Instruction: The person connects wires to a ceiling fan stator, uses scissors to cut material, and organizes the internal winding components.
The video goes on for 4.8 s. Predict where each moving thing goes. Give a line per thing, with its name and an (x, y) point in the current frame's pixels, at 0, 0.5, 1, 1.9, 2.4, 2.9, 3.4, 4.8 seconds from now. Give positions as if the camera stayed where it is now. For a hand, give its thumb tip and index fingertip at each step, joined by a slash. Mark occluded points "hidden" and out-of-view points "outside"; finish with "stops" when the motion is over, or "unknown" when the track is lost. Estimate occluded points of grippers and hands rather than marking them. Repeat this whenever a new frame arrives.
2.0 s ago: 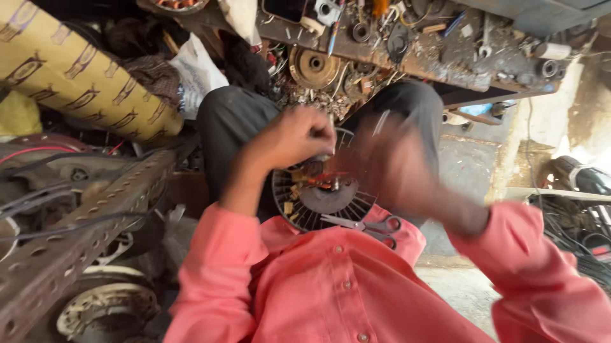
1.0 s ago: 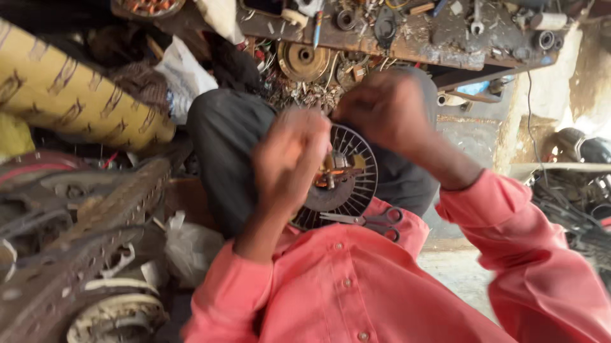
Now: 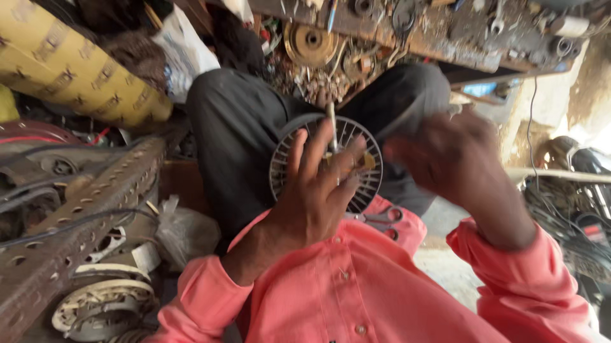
ceiling fan stator with steel shaft: (334, 164) (332, 164) (326, 165) (340, 167) (337, 163) (337, 168) (337, 152) (354, 170)
thin copper winding wire: (384, 151) (349, 200) (345, 146) (361, 134) (382, 156) (350, 211) (335, 126) hidden
left hand: (340, 170)/(344, 164) (339, 145)/(344, 138) (353, 133)/(342, 126) (343, 172)/(345, 164) (347, 180)/(352, 170) (339, 160)/(342, 151) (359, 181)/(362, 157) (355, 176)/(358, 169)
right hand: (382, 164)/(386, 155) (362, 195)/(363, 189) (355, 157)/(361, 152) (368, 138)/(369, 132) (373, 172)/(372, 165) (372, 210)/(360, 202) (340, 128)/(343, 121) (361, 188)/(365, 179)

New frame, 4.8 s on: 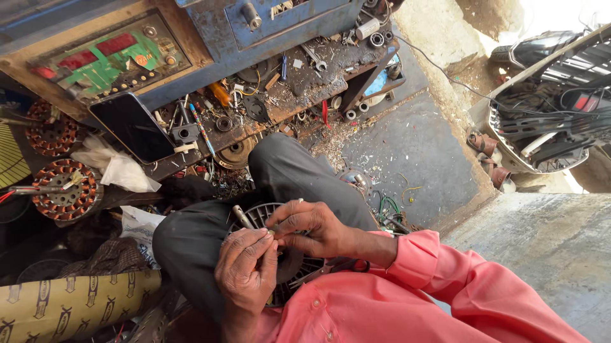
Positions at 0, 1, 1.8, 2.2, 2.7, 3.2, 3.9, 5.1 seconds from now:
ceiling fan stator with steel shaft: (267, 238) (262, 244) (258, 248) (248, 248) (247, 245) (250, 246) (251, 245) (243, 247)
thin copper winding wire: hidden (275, 222) (243, 195) (284, 201) (315, 219) (290, 261) (289, 206) (280, 198)
left hand: (273, 242)/(268, 237) (255, 253)/(245, 248) (250, 224)/(242, 224) (258, 256)/(252, 248) (243, 247)/(240, 239) (250, 233)/(247, 227) (265, 247)/(259, 239) (255, 252)/(242, 237)
right hand: (284, 246)/(280, 239) (275, 225)/(273, 221) (255, 200)/(254, 194) (291, 221)/(287, 215) (308, 222)/(301, 224) (305, 235)/(292, 234) (294, 225)/(287, 222) (287, 204)/(286, 200)

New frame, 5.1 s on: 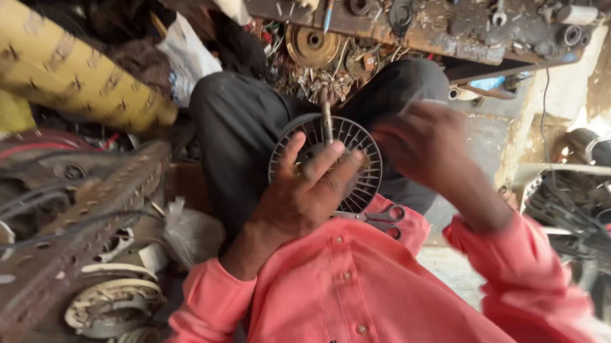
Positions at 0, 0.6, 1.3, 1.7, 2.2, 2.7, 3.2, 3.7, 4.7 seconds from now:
thin copper winding wire: (374, 133) (366, 137) (345, 125) (386, 167) (353, 205) (336, 179) (341, 120) (347, 106) (366, 145)
left hand: (339, 173)/(338, 149) (341, 178)/(339, 171) (344, 165)/(339, 160) (339, 168)/(341, 159) (334, 154)/(336, 147) (331, 132)/(329, 128) (347, 132)/(339, 128) (343, 130)/(335, 126) (337, 182)/(337, 173)
right hand: (376, 144)/(379, 139) (363, 157)/(363, 150) (353, 134)/(353, 126) (372, 183)/(365, 174) (371, 186)/(365, 181) (362, 180)/(353, 169) (354, 153)/(351, 142) (358, 118)/(358, 115) (369, 154)/(375, 145)

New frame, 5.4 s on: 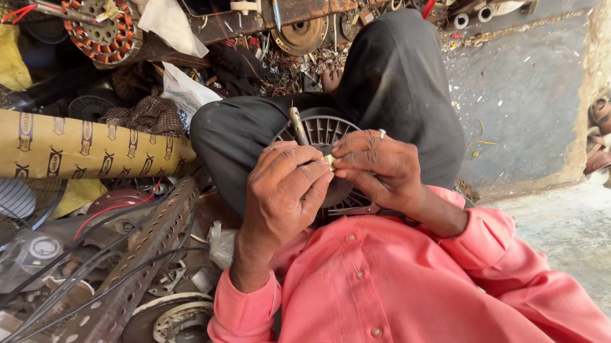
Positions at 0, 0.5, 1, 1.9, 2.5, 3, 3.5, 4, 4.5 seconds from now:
ceiling fan stator with steel shaft: (323, 164) (313, 169) (312, 169) (310, 168) (307, 168) (306, 173) (305, 165) (299, 171) (309, 165)
thin copper winding wire: hidden hidden (328, 158) (312, 118) (310, 104) (311, 99) (322, 119) (343, 125) (380, 152)
left hand: (333, 174)/(325, 165) (309, 179)/(298, 170) (309, 176)/(300, 171) (312, 135)/(304, 134) (302, 124)/(296, 120) (303, 147)/(300, 143) (322, 176)/(314, 163) (311, 178)/(306, 166) (305, 168)/(306, 155)
right hand: (338, 172)/(339, 162) (335, 179)/(334, 164) (331, 161)/(328, 152) (329, 139)/(324, 128) (326, 128)/(329, 120) (334, 110)/(334, 104) (331, 126)/(330, 121) (351, 126)/(354, 121) (384, 158)/(366, 151)

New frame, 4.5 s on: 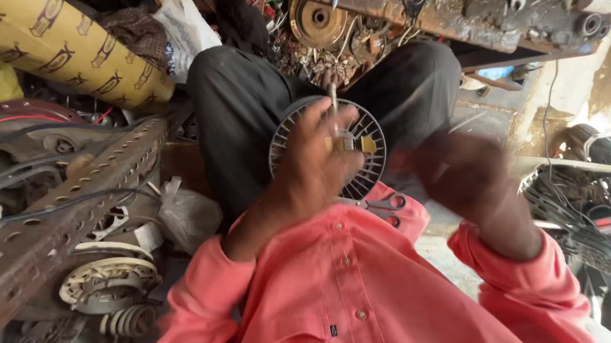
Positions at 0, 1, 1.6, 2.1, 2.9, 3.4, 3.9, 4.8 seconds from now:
thin copper winding wire: (391, 157) (362, 79) (360, 84) (358, 114) (352, 93) (357, 86) (350, 105) (343, 185)
left hand: (336, 147)/(340, 135) (344, 114)/(331, 115) (354, 127)/(349, 122) (349, 156)/(351, 148) (347, 113)/(341, 109) (360, 122)/(348, 113) (351, 135)/(347, 126) (342, 125)/(347, 117)
right hand: (392, 164)/(380, 152) (368, 88)/(377, 84) (367, 98)/(372, 97) (367, 125)/(367, 117) (360, 123)/(360, 120) (364, 101)/(366, 98) (365, 113)/(369, 106) (357, 179)/(360, 176)

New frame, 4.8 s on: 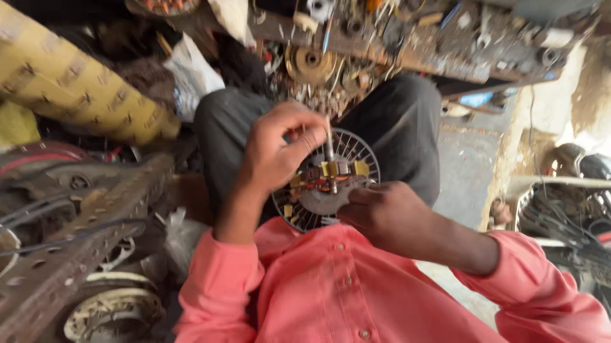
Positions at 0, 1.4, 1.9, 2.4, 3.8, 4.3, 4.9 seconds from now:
thin copper winding wire: (341, 208) (359, 144) (378, 192) (343, 212) (345, 172) (349, 166) (363, 162)
left hand: (335, 152)/(340, 144) (340, 187)/(336, 182) (331, 166)/(330, 158) (334, 161)/(334, 153) (332, 185)/(334, 172) (330, 181)/(331, 167) (318, 152)/(316, 140)
right hand: (354, 201)/(357, 198) (362, 152)/(364, 145) (372, 193)/(360, 185) (361, 211)/(357, 206) (348, 188)/(341, 171) (347, 168)/(343, 163) (360, 167)/(360, 161)

